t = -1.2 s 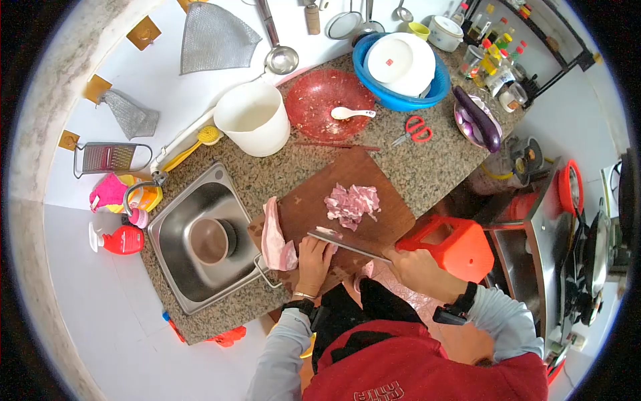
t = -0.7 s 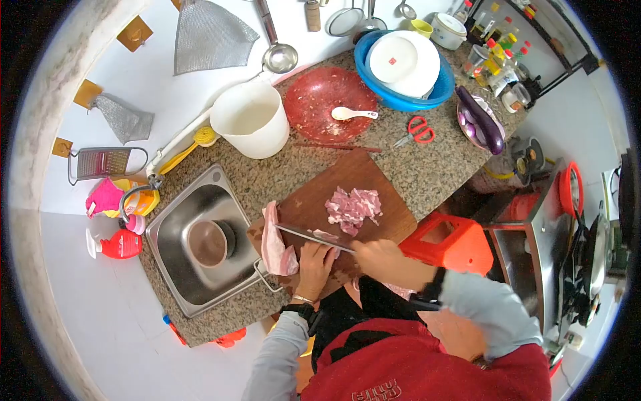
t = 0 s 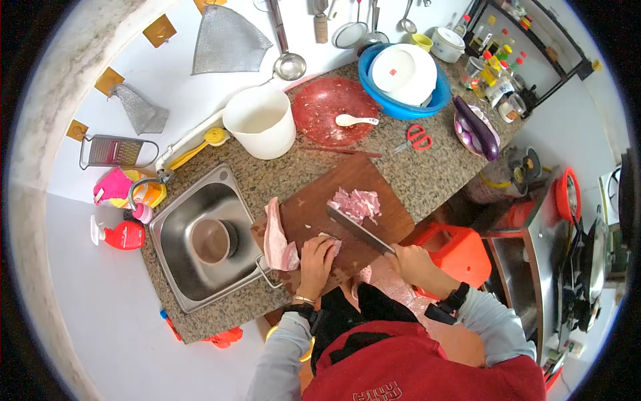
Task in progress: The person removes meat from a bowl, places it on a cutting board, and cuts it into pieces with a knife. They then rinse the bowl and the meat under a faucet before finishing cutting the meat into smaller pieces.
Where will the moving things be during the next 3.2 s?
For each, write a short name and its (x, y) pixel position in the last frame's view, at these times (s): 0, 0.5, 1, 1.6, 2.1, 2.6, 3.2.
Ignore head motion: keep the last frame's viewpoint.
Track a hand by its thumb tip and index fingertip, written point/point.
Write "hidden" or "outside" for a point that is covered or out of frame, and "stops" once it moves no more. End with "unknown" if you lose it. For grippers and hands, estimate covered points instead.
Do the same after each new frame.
steel kitchen cleaver: (361, 230) (349, 249) (306, 235) (358, 232) (350, 250) (305, 236) (353, 232)
right hand: (388, 258)/(391, 252) (390, 268)/(390, 257) (353, 255)/(354, 249) (388, 259)/(391, 254) (389, 270)/(391, 260) (353, 256)/(355, 250) (386, 255)/(390, 251)

